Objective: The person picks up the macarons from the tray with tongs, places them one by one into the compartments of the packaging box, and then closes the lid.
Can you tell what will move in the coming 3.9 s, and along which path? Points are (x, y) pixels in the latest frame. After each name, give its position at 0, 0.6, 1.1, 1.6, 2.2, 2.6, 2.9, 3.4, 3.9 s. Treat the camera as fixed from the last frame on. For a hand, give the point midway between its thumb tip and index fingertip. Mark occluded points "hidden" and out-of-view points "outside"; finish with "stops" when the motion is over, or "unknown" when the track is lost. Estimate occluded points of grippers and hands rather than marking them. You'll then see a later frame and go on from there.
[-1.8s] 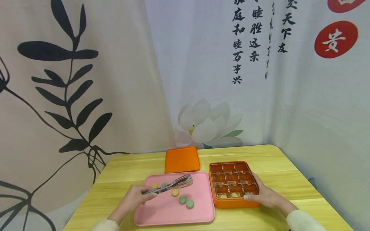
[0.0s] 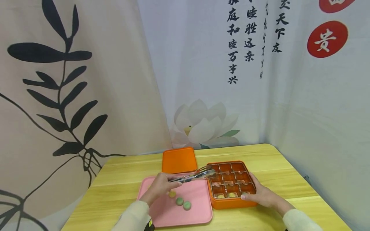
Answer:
metal tongs: (192, 176) (181, 177) (168, 186) (158, 198) (157, 204) stops
left hand: (178, 182) (168, 183) (154, 192) (144, 205) (141, 212) stops

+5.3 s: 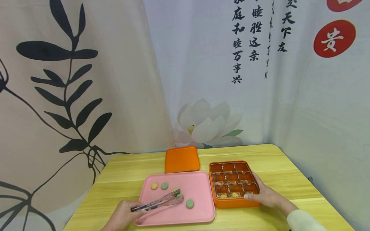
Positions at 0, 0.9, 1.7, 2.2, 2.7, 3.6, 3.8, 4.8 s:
metal tongs: (157, 203) (159, 199) (178, 184) (192, 176) (212, 175) (212, 175) (209, 174) (189, 176)
green macaron: (180, 196) (179, 191) (197, 177) (211, 169) (230, 170) (232, 183) stops
left hand: (144, 211) (145, 207) (164, 191) (180, 182) (199, 181) (198, 182) (196, 180) (176, 182)

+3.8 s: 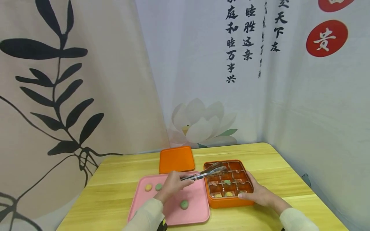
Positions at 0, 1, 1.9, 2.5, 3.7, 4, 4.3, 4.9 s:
metal tongs: (204, 174) (184, 176) (164, 190) (160, 202) (161, 208) (160, 208) (159, 207) (160, 200)
green macaron: (184, 204) (184, 204) (184, 204) (184, 204) (184, 204) (183, 203) (181, 200) (181, 193)
left hand: (190, 180) (170, 182) (149, 196) (145, 210) (146, 216) (145, 216) (144, 215) (146, 208)

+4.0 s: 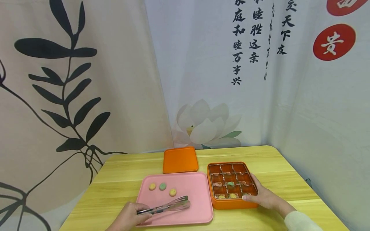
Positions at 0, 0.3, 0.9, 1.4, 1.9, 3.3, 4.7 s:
metal tongs: (164, 207) (163, 206) (164, 199) (174, 187) (191, 177) (225, 173) (191, 169)
green macaron: (187, 203) (184, 200) (185, 193) (194, 181) (209, 171) (243, 184) (243, 184)
left hand: (149, 215) (148, 213) (150, 207) (160, 194) (178, 184) (211, 180) (178, 176)

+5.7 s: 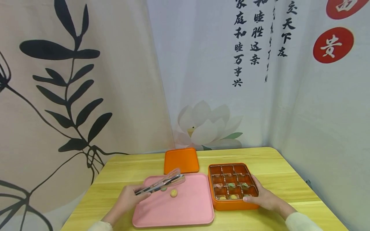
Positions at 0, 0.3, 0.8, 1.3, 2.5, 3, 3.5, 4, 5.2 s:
metal tongs: (160, 184) (154, 190) (152, 197) (152, 199) (152, 200) (156, 194) (172, 180) (188, 170) (196, 169)
yellow macaron: (173, 193) (173, 193) (173, 193) (173, 193) (172, 191) (176, 185) (190, 172) (205, 163) (216, 176)
left hand: (147, 191) (141, 198) (139, 205) (137, 208) (139, 208) (144, 201) (160, 188) (177, 178) (184, 177)

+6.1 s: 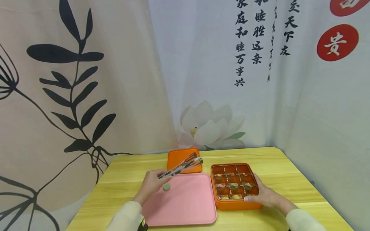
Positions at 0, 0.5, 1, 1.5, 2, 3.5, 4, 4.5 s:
metal tongs: (180, 167) (166, 174) (153, 180) (146, 189) (146, 194) (146, 195) (151, 191) (165, 182)
green macaron: (166, 187) (166, 187) (166, 187) (166, 187) (166, 187) (165, 185) (169, 181) (183, 174)
left hand: (168, 176) (155, 180) (141, 188) (134, 198) (134, 203) (134, 203) (139, 199) (154, 191)

